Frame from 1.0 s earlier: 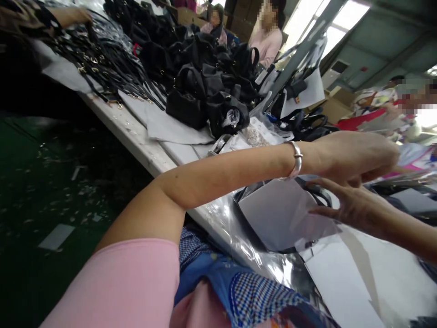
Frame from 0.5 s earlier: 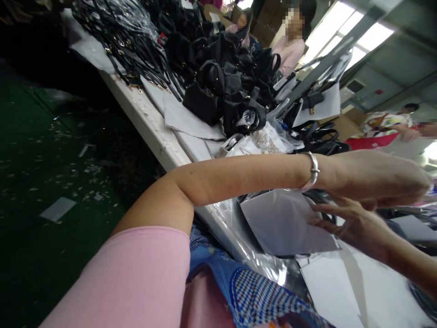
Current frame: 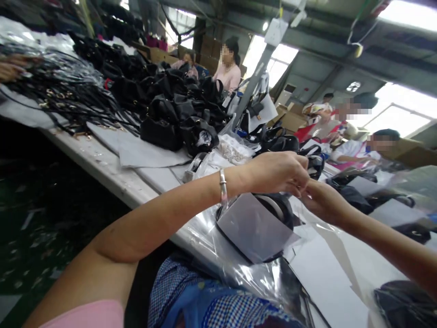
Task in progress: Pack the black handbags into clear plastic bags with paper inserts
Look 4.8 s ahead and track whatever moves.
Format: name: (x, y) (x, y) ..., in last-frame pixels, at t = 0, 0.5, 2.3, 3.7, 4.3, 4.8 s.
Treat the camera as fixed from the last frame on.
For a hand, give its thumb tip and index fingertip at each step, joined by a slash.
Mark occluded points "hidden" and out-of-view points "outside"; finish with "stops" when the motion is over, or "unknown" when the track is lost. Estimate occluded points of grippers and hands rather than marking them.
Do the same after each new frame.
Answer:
black handbag with curved handles: (259, 219) (259, 219) (251, 201) (256, 211) (260, 202) (257, 196)
white paper insert: (255, 228) (255, 228) (248, 206) (255, 215) (263, 215) (263, 206)
clear plastic bag: (258, 228) (309, 208) (268, 217) (279, 222) (310, 231) (284, 205)
left hand: (298, 191)/(298, 192) (299, 195)/(295, 198) (265, 189)/(258, 183) (259, 189)/(251, 186) (275, 187)/(276, 178) (243, 153)/(233, 154)
right hand: (290, 191)/(280, 192) (300, 190)/(297, 162) unknown

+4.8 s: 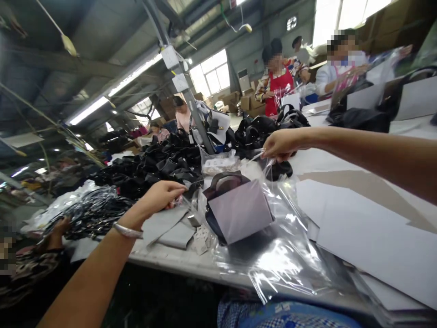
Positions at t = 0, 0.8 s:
black handbag with curved handles: (234, 206) (239, 214)
white paper insert: (240, 211) (245, 224)
right hand: (265, 156)/(264, 162) (282, 172)/(278, 177)

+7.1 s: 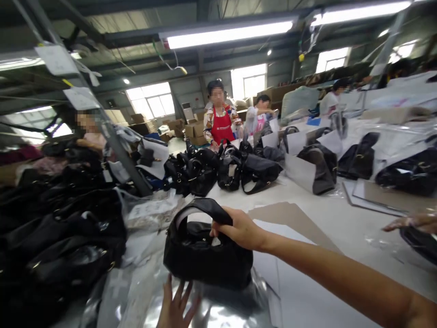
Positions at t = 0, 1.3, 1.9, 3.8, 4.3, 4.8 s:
black handbag with gold hardware: (207, 253) (200, 317) (198, 278) (191, 286) stops
black handbag with gold hardware: hidden hidden hidden (240, 184) (224, 178) (230, 178)
left hand: (164, 285)/(170, 275) outside (165, 308)/(154, 285) unknown
right hand: (213, 227)/(214, 225) outside (218, 281)/(212, 260) (256, 183)/(257, 184) (227, 164)/(226, 156) (231, 142)/(230, 133)

